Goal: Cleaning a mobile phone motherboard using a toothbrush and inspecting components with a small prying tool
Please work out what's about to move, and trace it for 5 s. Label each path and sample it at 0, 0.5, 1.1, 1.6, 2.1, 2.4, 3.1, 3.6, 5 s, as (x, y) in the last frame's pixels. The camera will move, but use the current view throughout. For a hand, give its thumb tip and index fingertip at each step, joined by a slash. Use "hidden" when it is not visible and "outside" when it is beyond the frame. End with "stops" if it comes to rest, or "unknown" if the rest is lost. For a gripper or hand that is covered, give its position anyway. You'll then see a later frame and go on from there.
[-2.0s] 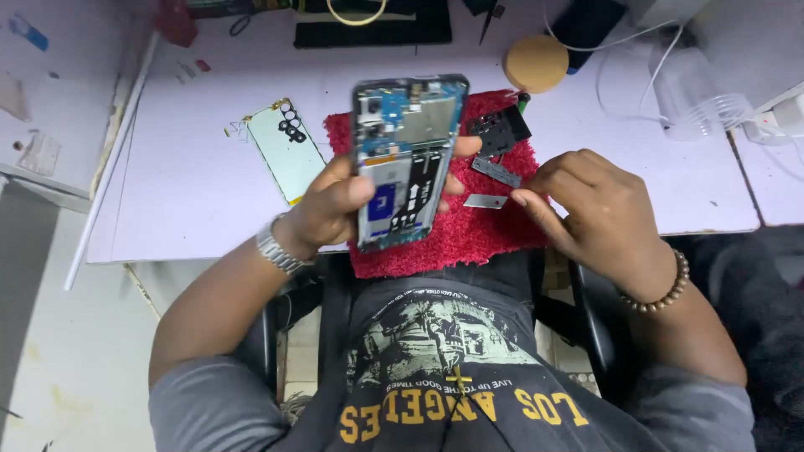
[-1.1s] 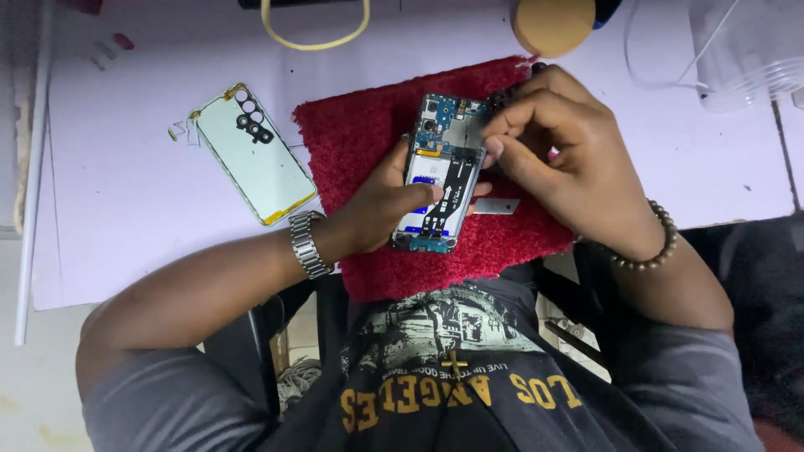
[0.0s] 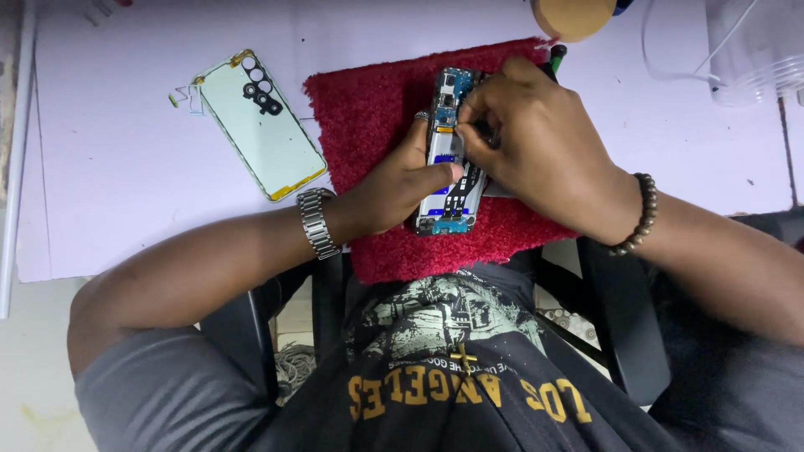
opened smartphone with exposed motherboard: (452, 151) (451, 152) (452, 149) (448, 151) (447, 153) (450, 154) (438, 129) (432, 128) (421, 192)
left hand: (460, 169)/(463, 135) (459, 170)/(464, 131) (450, 160)/(458, 119) (454, 163)/(464, 124) (455, 158)/(469, 115) (454, 160)/(462, 146) (443, 137)/(453, 93) (420, 117)/(430, 93) (372, 231)/(379, 235)
right hand: (470, 134)/(468, 123) (467, 129)/(473, 129) (481, 162)/(471, 125) (481, 161)/(450, 138) (467, 154)/(438, 133) (458, 141)/(428, 130) (494, 141)/(499, 135) (431, 218)/(456, 160) (479, 235)/(467, 224)

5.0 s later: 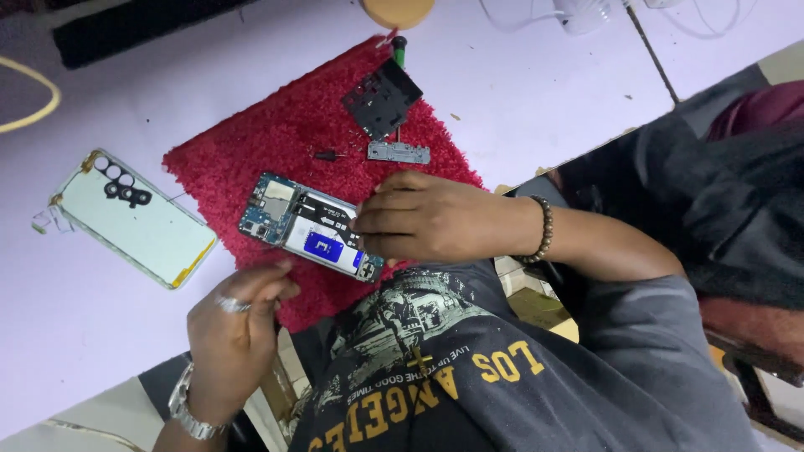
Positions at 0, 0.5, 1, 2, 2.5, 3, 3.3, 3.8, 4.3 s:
left hand: (270, 288)/(285, 285) (321, 297)/(313, 291) (388, 439)/(395, 430) outside/(444, 433) (402, 400)/(409, 403) (415, 382)/(415, 376) (466, 364)/(482, 407) (336, 243)/(350, 234) (448, 397)/(460, 355)
right hand: (381, 250)/(362, 246) (383, 272)/(366, 259) (378, 236)/(366, 224) (372, 249)/(366, 242) (366, 269)/(365, 266) (380, 273)/(371, 269) (399, 286)/(380, 278) (461, 309)/(413, 237) (413, 254)/(405, 228)

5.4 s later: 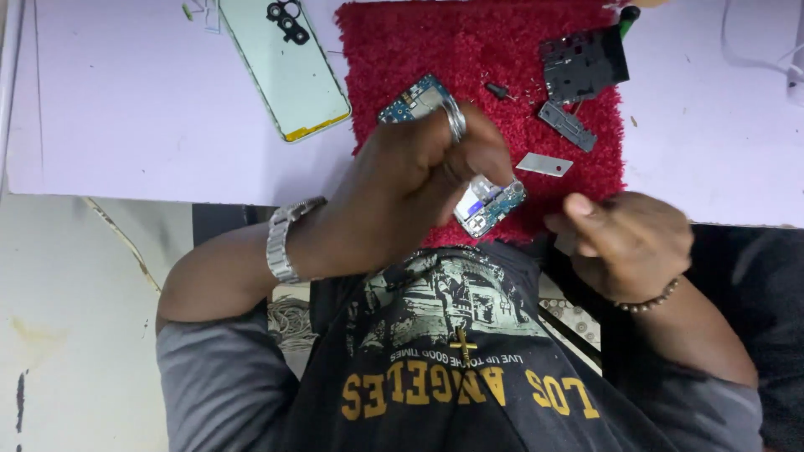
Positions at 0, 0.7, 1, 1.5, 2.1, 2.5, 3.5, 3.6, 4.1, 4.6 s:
opened smartphone with exposed motherboard: (467, 182) (467, 182) (467, 182) (456, 136) (473, 110) (501, 92) (511, 108) stops
left hand: (489, 160)/(501, 170) (528, 422)/(642, 410) (555, 407)/(624, 412) (535, 305)/(487, 260) (420, 93)/(423, 74) (518, 145)/(504, 101) (514, 153)/(488, 85) (514, 154)/(488, 88) (515, 156)/(493, 87) (515, 155)/(496, 94)
right hand: (549, 213)/(580, 202) (671, 246)/(632, 232) (674, 243)/(636, 225) (476, 235)/(495, 153) (468, 171)/(555, 36) (461, 160)/(607, 45) (536, 109)/(548, 111) stops

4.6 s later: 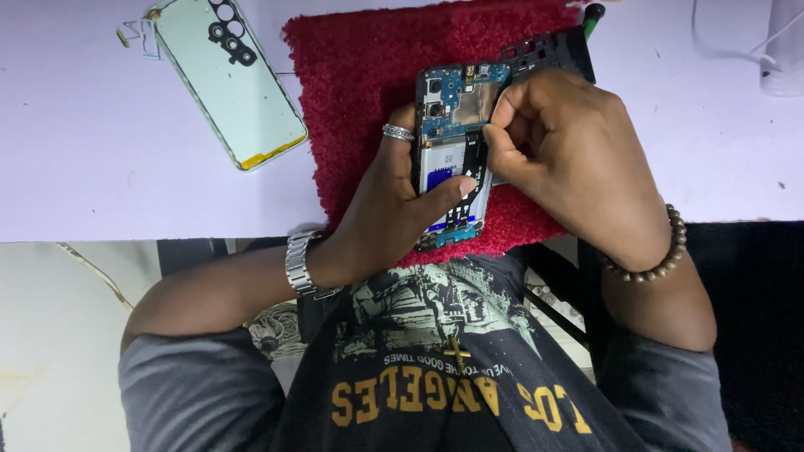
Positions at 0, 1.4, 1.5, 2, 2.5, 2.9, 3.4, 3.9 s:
left hand: (470, 182)/(451, 113) (473, 185)/(449, 111) (472, 187)/(445, 108) (468, 184)/(441, 106) (464, 180)/(444, 105) (463, 179)/(443, 101) (460, 176)/(431, 97) (461, 178)/(430, 101)
right hand: (494, 130)/(504, 128) (484, 134)/(497, 129) (486, 132)/(500, 126) (476, 117)/(484, 138) (494, 140)/(497, 150) (481, 132)/(486, 140) (497, 129)/(490, 90) (469, 159)/(491, 125)

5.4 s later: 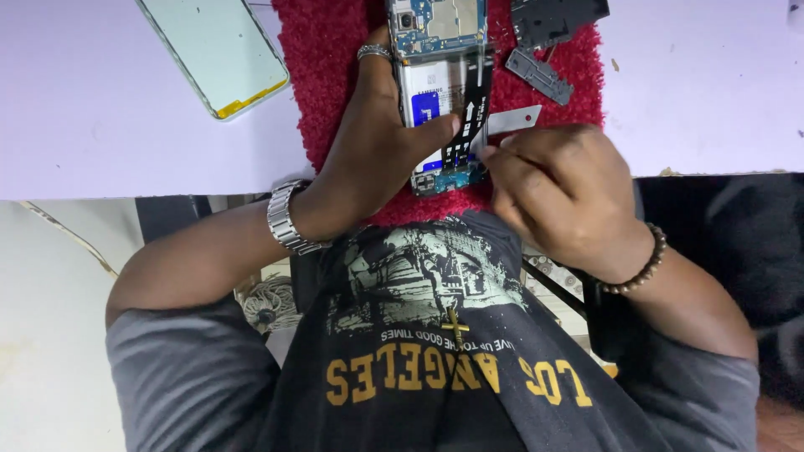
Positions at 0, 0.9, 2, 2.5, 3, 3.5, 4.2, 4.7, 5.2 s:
black ribbon flex cable: (471, 113) (471, 113) (471, 113) (471, 113) (471, 113) (471, 113) (471, 113) (457, 105) (504, 78)
left hand: (461, 118)/(410, 30) (457, 114)/(416, 26) (451, 109)/(416, 49) (448, 109)/(413, 40) (447, 111)/(408, 45) (448, 112)/(413, 48) (449, 111)/(411, 51) (449, 111)/(412, 49) (453, 113)/(411, 39)
right hand: (492, 152)/(500, 159) (457, 177)/(455, 170) (447, 174)/(451, 164) (437, 171)/(447, 166) (441, 170)/(450, 177) (472, 164)/(484, 167) (465, 175)/(466, 165) (460, 165)/(463, 165) (565, 81)/(567, 95)

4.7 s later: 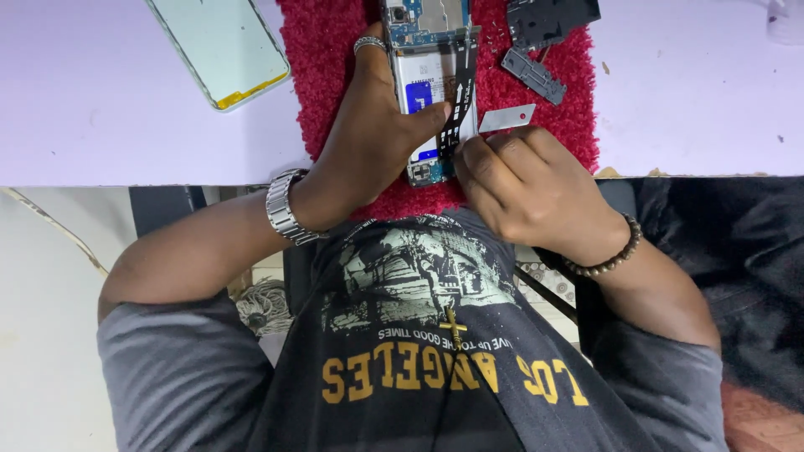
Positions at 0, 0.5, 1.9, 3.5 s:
black ribbon flex cable: (462, 94) (508, 70) (510, 87) (510, 87)
left hand: (451, 105)/(416, 42) (455, 107)/(414, 33) (452, 81)/outside outside
right hand: (461, 158)/(464, 158) (566, 76)/(567, 90) (639, 96)/(626, 95) (509, 154)/(498, 156)

